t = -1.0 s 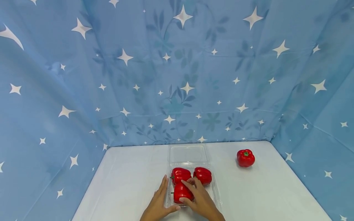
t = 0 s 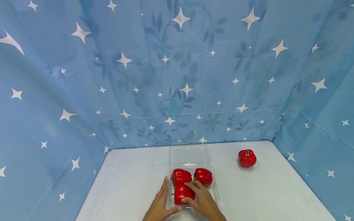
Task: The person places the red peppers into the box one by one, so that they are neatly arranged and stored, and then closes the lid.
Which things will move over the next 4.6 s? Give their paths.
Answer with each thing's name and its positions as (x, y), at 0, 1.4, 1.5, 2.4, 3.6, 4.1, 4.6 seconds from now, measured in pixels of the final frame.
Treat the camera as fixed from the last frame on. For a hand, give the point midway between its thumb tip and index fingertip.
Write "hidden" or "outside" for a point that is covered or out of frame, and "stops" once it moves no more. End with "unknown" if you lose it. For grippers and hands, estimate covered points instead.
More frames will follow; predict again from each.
red bell pepper: (247, 158) (247, 158) (247, 158) (246, 158) (247, 160) (243, 160) (239, 161)
right hand: (186, 192) (220, 168) (227, 164) (251, 159) (253, 159) (249, 159) (246, 161)

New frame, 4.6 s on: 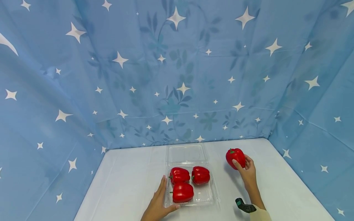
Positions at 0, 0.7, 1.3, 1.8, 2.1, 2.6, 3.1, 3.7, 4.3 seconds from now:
red bell pepper: (236, 159) (223, 163) (212, 176) (207, 184) (206, 187) (205, 189) stops
right hand: (243, 158) (230, 163) (215, 174) (209, 183) (206, 186) (206, 189) stops

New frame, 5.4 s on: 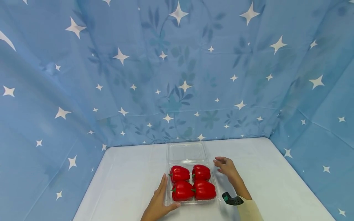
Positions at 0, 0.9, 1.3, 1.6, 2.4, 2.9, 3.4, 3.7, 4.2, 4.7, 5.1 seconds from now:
clear plastic hinged box lid: (186, 152) (187, 151) (187, 144) (187, 143) (189, 158) (191, 175) (192, 181) stops
left hand: (176, 188) (176, 189) (176, 189) (176, 189) (176, 188) (173, 190) (166, 188) (169, 191) (169, 193) stops
right hand: (218, 160) (212, 158) (212, 157) (213, 156) (218, 160) (217, 166) (217, 170) (217, 170) (219, 173) (223, 187) (221, 188)

